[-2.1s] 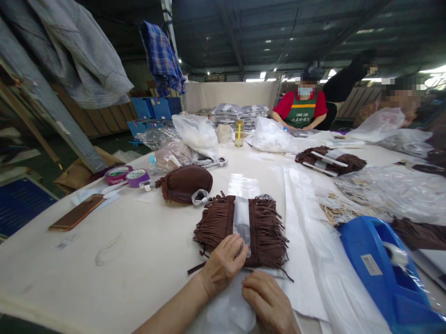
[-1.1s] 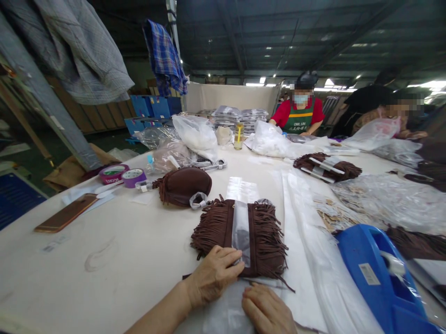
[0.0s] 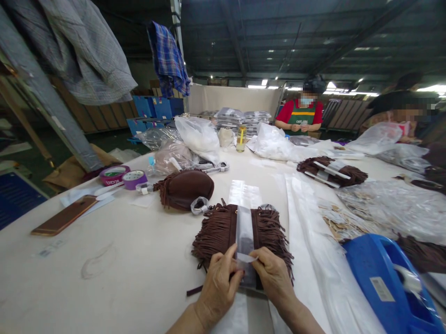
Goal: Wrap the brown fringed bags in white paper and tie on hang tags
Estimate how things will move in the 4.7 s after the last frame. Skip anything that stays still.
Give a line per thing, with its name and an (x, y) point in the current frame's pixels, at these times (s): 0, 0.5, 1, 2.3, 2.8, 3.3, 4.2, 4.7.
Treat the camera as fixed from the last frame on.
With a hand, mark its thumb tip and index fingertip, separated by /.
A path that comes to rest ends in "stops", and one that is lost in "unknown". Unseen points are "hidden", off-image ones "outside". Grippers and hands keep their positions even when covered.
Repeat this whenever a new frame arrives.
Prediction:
left hand: (239, 270)/(237, 245) (242, 272)/(249, 265) (248, 279)/(253, 264) (235, 275)/(248, 267) (234, 273)/(248, 266) (243, 280)/(250, 263) (246, 276)/(251, 266) (250, 281)/(251, 262)
right hand: (253, 255)/(247, 262) (247, 254)/(248, 264) (247, 252)/(248, 262) outside outside (302, 288)/(307, 310) (245, 242)/(244, 233) (248, 216)/(246, 219)

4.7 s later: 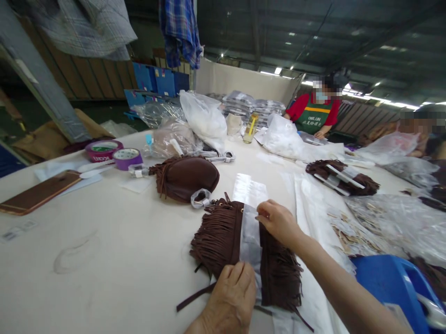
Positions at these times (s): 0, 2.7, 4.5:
white paper strip: (250, 241) (251, 226) (251, 226)
left hand: (254, 297)/(256, 273) (256, 230)/(266, 214) (263, 237)/(274, 223)
right hand: (257, 220)/(254, 222) (351, 248)/(340, 239) (421, 197)/(414, 202)

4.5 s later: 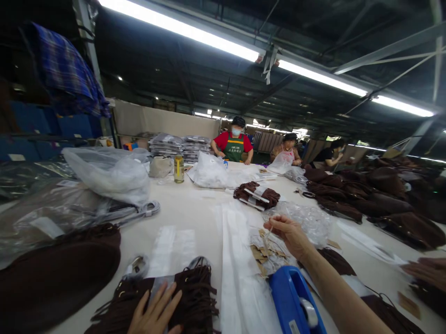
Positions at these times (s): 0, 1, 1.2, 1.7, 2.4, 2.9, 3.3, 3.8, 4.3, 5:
brown hang tag with string: (262, 255) outside outside outside outside outside outside outside outside (152, 316)
left hand: (175, 317)/(184, 289) outside/(193, 330) outside outside outside unknown
right hand: (268, 219)/(271, 221) (181, 268)/(189, 267) (177, 271)/(186, 271) (187, 291)/(193, 293) (201, 289)/(204, 292) (214, 280)/(214, 281) (222, 275)/(223, 275) (221, 275)/(223, 280) (220, 279)/(222, 282) (193, 277)/(198, 281)

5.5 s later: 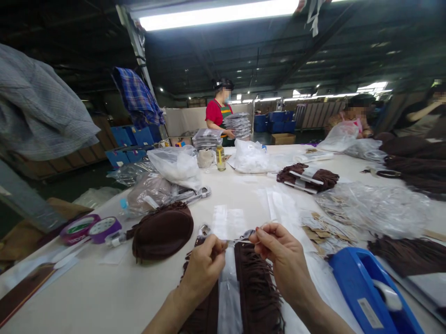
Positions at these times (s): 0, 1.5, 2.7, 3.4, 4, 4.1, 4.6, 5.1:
brown hang tag with string: (226, 247) (220, 264) hidden hidden hidden hidden hidden hidden
left hand: (220, 250)/(220, 257) (204, 239)/(200, 235) (205, 240)/(202, 242) (202, 241)/(194, 231) (200, 241)/(204, 251) (200, 241)/(203, 251) (203, 242)/(205, 249) (210, 241)/(206, 244)
right hand: (258, 228)/(260, 234) (205, 230)/(209, 236) (208, 235)/(213, 246) (210, 239)/(215, 245) (207, 242)/(207, 245) (207, 242)/(208, 248) (208, 243)/(209, 249) (214, 241)/(215, 248)

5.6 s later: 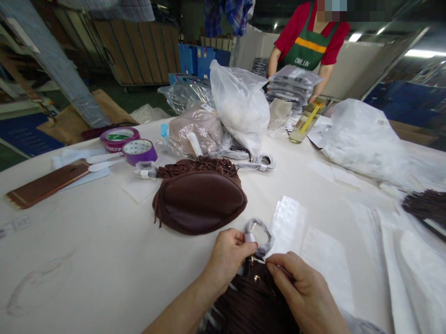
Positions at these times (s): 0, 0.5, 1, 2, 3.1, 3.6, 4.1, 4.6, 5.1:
left hand: (259, 243)/(252, 246) (255, 243)/(251, 244) (255, 243)/(252, 244) (241, 257)/(242, 267) (225, 263)/(236, 260) (233, 259)/(239, 261) (224, 255)/(232, 258) (221, 242)/(223, 254) (238, 261)/(243, 241)
right hand: (268, 264)/(263, 273) (263, 259)/(259, 267) (257, 262)/(250, 264) (254, 259)/(248, 258) (252, 269)/(238, 256) (251, 263)/(241, 256) (250, 263)/(238, 254) (244, 255)/(238, 263) (246, 253)/(242, 267)

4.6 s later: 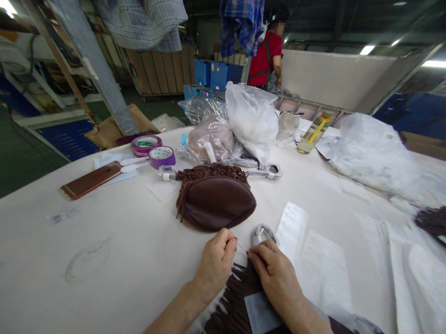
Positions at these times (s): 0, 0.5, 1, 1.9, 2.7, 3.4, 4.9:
brown hang tag with string: (261, 312) (264, 313) (267, 316) (274, 326) (266, 309) (245, 277) (198, 243)
left hand: (234, 238)/(235, 248) (248, 255)/(252, 240) (246, 254)/(248, 255) (245, 269)/(242, 268) (244, 303)/(246, 286) outside/(259, 304) (259, 255)/(247, 246)
right hand: (253, 252)/(247, 258) (255, 249)/(251, 262) (255, 249)/(251, 259) (273, 294)/(268, 280) (257, 301)/(261, 303) (253, 272)/(242, 276) (276, 298)/(273, 283)

